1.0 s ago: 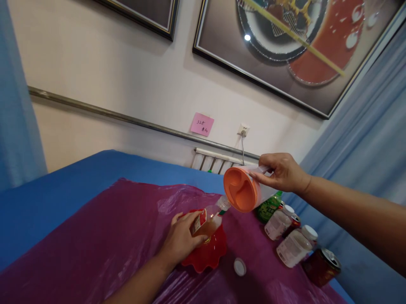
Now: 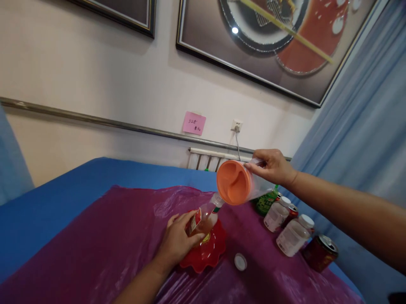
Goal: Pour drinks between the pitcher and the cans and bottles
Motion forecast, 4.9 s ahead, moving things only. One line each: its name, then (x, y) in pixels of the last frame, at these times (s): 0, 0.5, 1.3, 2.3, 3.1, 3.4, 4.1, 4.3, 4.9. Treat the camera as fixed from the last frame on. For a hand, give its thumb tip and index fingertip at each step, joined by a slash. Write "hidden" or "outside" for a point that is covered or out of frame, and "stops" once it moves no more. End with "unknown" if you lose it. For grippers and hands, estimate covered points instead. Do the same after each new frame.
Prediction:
clear plastic pitcher: (252, 182) (227, 192) (229, 189) stops
orange pitcher lid: (233, 182) (232, 171) stops
clear tea bottle with green neck label: (205, 218) (202, 214) (204, 211) (206, 226) (207, 226) (209, 225) (207, 223) (208, 229) (209, 227)
white bottle cap: (240, 262) (240, 262) (243, 260) (221, 198) (222, 198) (226, 200) (224, 194) (224, 197) (228, 202)
left hand: (200, 234)/(199, 213) (200, 227)/(193, 205) (204, 225)/(196, 209) (201, 242)/(202, 218) (201, 244)/(202, 219) (201, 243)/(202, 219) (202, 242)/(202, 217) (203, 247)/(204, 219) (203, 247)/(205, 221)
right hand: (245, 164)/(260, 168) (249, 181)/(244, 192) (243, 269)/(238, 255) (222, 201)/(219, 192) (223, 203)/(221, 193) (220, 205)/(223, 190) (226, 200)/(220, 189) (229, 203)/(219, 191) (223, 212)/(219, 203)

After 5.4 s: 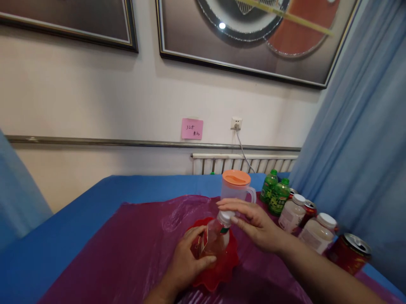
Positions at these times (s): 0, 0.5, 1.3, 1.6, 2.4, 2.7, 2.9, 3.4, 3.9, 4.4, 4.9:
clear tea bottle with green neck label: (215, 240) (216, 234) (334, 262) (350, 260) (347, 265) stops
white bottle cap: (226, 215) (228, 211) (361, 228) (371, 233) (367, 239) stops
left hand: (212, 260)/(210, 230) (214, 252)/(209, 226) (210, 232)/(204, 218) (208, 230)/(203, 217) (203, 232)/(203, 224) (202, 232)/(201, 227) (198, 228)/(198, 226) (192, 221)/(190, 220) (179, 210)/(169, 202) (179, 223)/(136, 214) (175, 215)/(140, 197)
right hand: (230, 221)/(219, 207) (226, 220)/(224, 204) (326, 253)/(332, 238) (339, 247)/(352, 245) (348, 266)/(377, 254) (300, 270)/(304, 250) (266, 273)/(262, 255) (262, 279)/(253, 270) (272, 259)/(268, 237) (267, 240)/(332, 233) (241, 212)/(261, 189)

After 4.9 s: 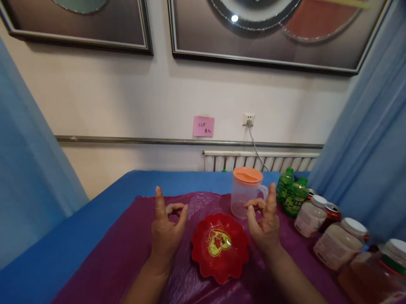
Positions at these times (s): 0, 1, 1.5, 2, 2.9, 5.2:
left hand: (186, 205)/(155, 186) (178, 210)/(158, 200) (165, 208)/(159, 205) (165, 210)/(159, 204) (145, 214)/(142, 206) (185, 215)/(185, 205)
right hand: (250, 207)/(273, 185) outside unknown

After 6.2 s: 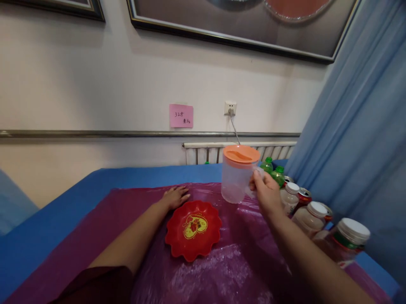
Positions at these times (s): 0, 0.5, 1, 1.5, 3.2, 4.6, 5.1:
clear plastic pitcher: (237, 179) (249, 220) (247, 217) (247, 218) (248, 210) stops
orange pitcher lid: (241, 155) (253, 193) (249, 189) (255, 190) (142, 248) stops
clear tea bottle with green neck label: (338, 248) (338, 248) (338, 248) (338, 248) (330, 245) (222, 287) (226, 293)
white bottle cap: (354, 230) (354, 230) (354, 230) (354, 230) (344, 217) (253, 270) (258, 283)
right hand: (254, 173)/(252, 184) (274, 217)/(269, 227) (277, 204)/(272, 211) (269, 199)/(267, 207) (319, 252)/(335, 238) (244, 280)/(249, 273) outside/(245, 271)

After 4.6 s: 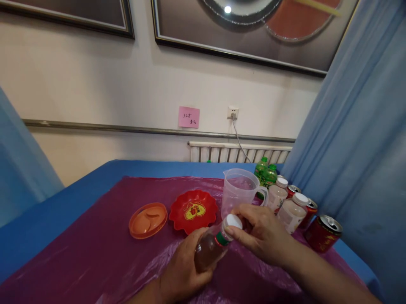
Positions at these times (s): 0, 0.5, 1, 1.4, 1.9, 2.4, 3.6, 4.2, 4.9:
clear tea bottle with green neck label: (211, 248) (214, 251) (211, 244) (205, 235) (198, 215) (206, 228) (206, 178) (211, 166) (239, 163)
white bottle cap: (233, 223) (234, 228) (246, 211) (237, 235) (243, 232) (246, 231) (253, 229) stops
left hand: (210, 266)/(213, 234) (214, 276)/(218, 238) (216, 267)/(215, 232) (211, 255)/(204, 226) (206, 230)/(198, 209) (215, 241)/(202, 219) (208, 186)/(209, 169) (206, 168)/(214, 156) (241, 153)/(247, 159)
right hand: (226, 230)/(231, 230) (231, 247)/(227, 226) (245, 217)/(234, 210) (237, 230)/(228, 234) (244, 229)/(233, 229) (249, 226)/(239, 232) (258, 222)/(242, 231) stops

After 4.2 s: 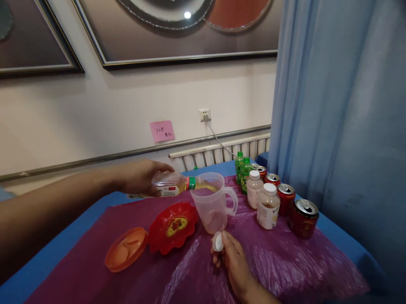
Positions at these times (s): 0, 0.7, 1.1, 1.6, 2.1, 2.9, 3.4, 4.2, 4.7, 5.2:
clear tea bottle with green neck label: (171, 184) (195, 175) (189, 163) (160, 204) (169, 272) (166, 290) outside outside outside outside
white bottle cap: (218, 242) (218, 242) (218, 246) (218, 238) (207, 256) (201, 269) (202, 283) (205, 294) (216, 266) (199, 283)
left hand: (157, 191)/(172, 173) (191, 166)/(201, 170) (194, 172)/(204, 178) (161, 215)/(157, 189) (161, 295)/(174, 252) outside/(167, 269) outside/(168, 302) outside outside/(174, 290) outside
right hand: (225, 233)/(214, 243) (224, 233)/(214, 245) (224, 236)/(214, 247) (216, 241)/(217, 225) (210, 267)/(197, 248) (201, 278)/(192, 259) (208, 297)/(192, 282) outside/(193, 283) (206, 297)/(196, 248) (210, 296)/(193, 280)

